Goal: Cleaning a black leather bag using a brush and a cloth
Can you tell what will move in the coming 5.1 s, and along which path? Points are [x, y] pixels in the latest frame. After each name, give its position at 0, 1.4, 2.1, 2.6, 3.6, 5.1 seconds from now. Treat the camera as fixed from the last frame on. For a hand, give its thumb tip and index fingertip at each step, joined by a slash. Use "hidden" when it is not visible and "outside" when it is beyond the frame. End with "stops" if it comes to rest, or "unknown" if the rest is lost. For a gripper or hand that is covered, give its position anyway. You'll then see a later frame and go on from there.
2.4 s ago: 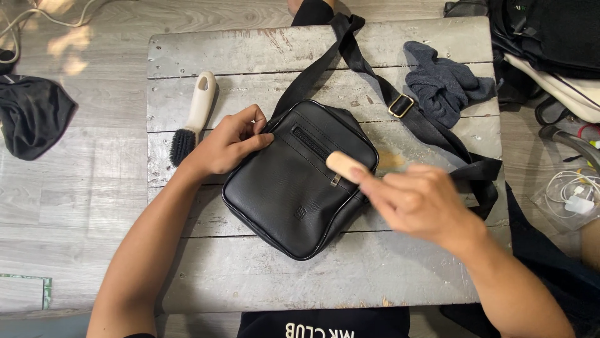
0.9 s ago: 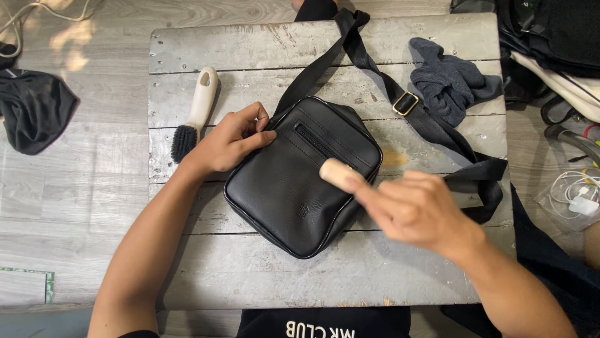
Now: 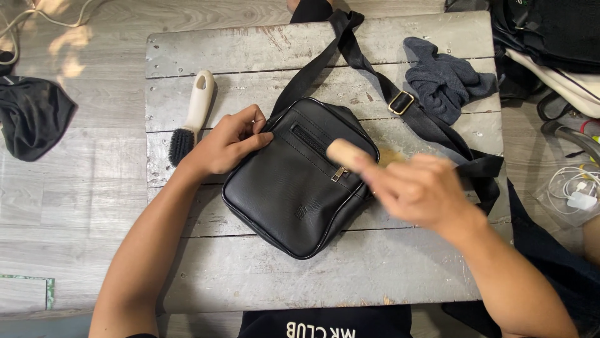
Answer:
black leather shoulder bag: [300, 177] [329, 203] [329, 205] [329, 204] [330, 204] [308, 176]
small wooden brush: [364, 164] [339, 179] [350, 154] [344, 178] [345, 185] [351, 182]
left hand: [268, 137]/[256, 135] [295, 168]/[284, 163] [297, 170]/[284, 163] [294, 173]/[285, 164] [294, 168]/[282, 165] [290, 168]/[304, 136]
right hand: [370, 169]/[354, 154] [346, 187]/[328, 173] [357, 162]/[338, 141] [350, 188]/[333, 175] [351, 196]/[332, 182] [360, 181]/[336, 171]

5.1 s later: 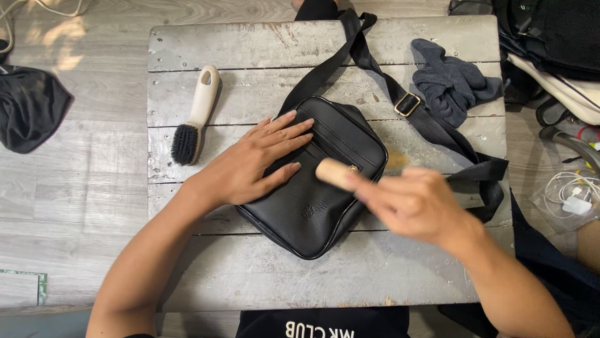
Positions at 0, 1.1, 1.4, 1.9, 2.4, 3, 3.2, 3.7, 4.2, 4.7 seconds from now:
black leather shoulder bag: [311, 177] [312, 179] [321, 186] [337, 200] [340, 200] [338, 199] [338, 199] [338, 199] [332, 199] [333, 198]
small wooden brush: [354, 183] [366, 168] [350, 182] [367, 144] [342, 185] [318, 143] [273, 103] [268, 104] [263, 111] [263, 111]
dark gray cloth: [451, 83] [451, 83] [451, 83] [451, 83] [451, 83] [451, 83] [451, 83] [455, 66] [339, 153] [340, 153]
left hand: [294, 168]/[309, 136] [291, 173]/[305, 125] [297, 187]/[306, 120] [309, 206]/[302, 113] [311, 205]/[307, 117] [292, 158]/[291, 134] [269, 116]/[252, 109] [284, 124]/[270, 98] [299, 163]/[311, 124] [301, 171]/[307, 128]
right hand: [363, 183]/[340, 172] [373, 165]/[357, 147] [356, 182]/[339, 169] [375, 148]/[363, 130] [352, 190]/[332, 173] [384, 166]/[418, 104] [434, 99]/[478, 49] [450, 66]/[463, 40] [348, 181]/[345, 165] [348, 177]/[344, 156]

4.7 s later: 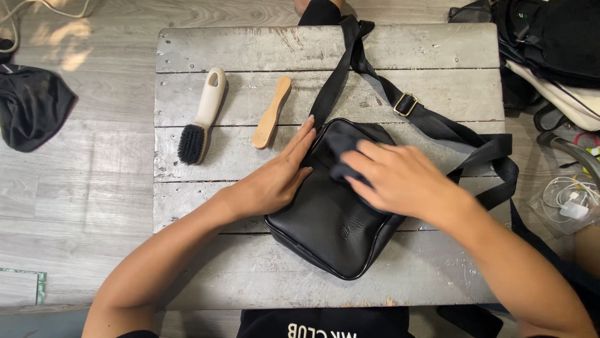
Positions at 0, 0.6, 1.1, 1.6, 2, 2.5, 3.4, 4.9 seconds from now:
black leather shoulder bag: [337, 199] [339, 199] [339, 198] [339, 194] [337, 193] [332, 171] [334, 171] [321, 168]
small wooden brush: [271, 113] [271, 113] [271, 113] [271, 113] [271, 113] [274, 110] [475, 100] [438, 81]
dark gray cloth: [347, 154] [342, 135] [340, 161] [437, 78] [451, 83] stops
left hand: [307, 172]/[313, 130] [309, 173]/[314, 128] [307, 173]/[313, 128] [338, 304]/[364, 238] [336, 261]/[360, 230] [281, 120]/[253, 113] [321, 275]/[349, 214] [263, 188]/[255, 153]
right hand: [352, 179]/[349, 158] [333, 149]/[332, 131] [326, 164]/[327, 145] [425, 83]/[435, 50] [377, 196]/[366, 173] [374, 201]/[375, 145] [467, 108]/[476, 135] [387, 133]/[413, 119]

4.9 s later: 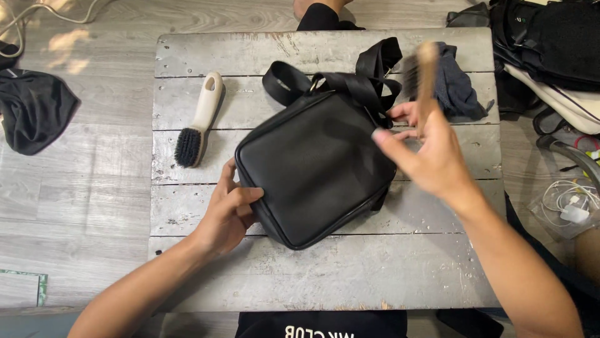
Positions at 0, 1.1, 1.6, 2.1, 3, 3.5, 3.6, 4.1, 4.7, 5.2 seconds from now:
black leather shoulder bag: [316, 169] [321, 152] [330, 138] [336, 135] [336, 136] [330, 136] [333, 137] [340, 140] [345, 150] [343, 152]
small wooden brush: [425, 84] [398, 113] [380, 122] [331, 192] [353, 182] [398, 130] [374, 153] [330, 201] [376, 124] [369, 103]
left hand: [260, 189]/[253, 156] [304, 214]/[304, 165] [355, 208]/[342, 150] [298, 153]/[309, 129] [294, 155]/[306, 130] [288, 139]/[293, 109] [289, 139]/[294, 110] [298, 149]/[301, 117] [303, 157]/[310, 122] [287, 145]/[305, 114]
right hand: [378, 134]/[404, 121] [406, 129]/[406, 146] [390, 136]/[388, 109] [343, 198]/[326, 184] [359, 183]/[348, 168] [406, 140]/[396, 118] [382, 158]/[370, 134] [343, 213]/[325, 198] [390, 136]/[372, 113] [376, 110]/[361, 86]

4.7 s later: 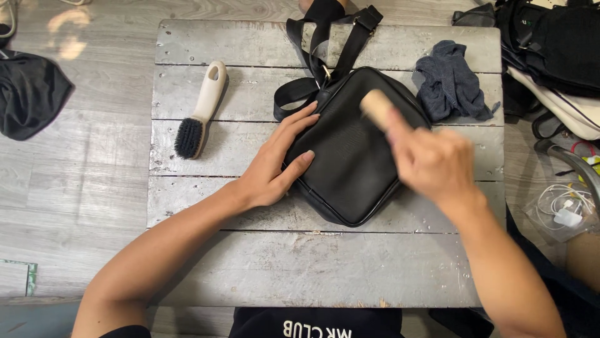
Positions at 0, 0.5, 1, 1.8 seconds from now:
small wooden brush: [389, 120] [383, 98] [344, 125] [399, 98]
left hand: [311, 152]/[320, 115] [296, 139]/[315, 106] [282, 137]/[310, 105] [291, 138]/[310, 108]
right hand: [401, 134]/[385, 109] [389, 105]/[375, 79] [357, 141]/[348, 132] [410, 106]/[400, 87]

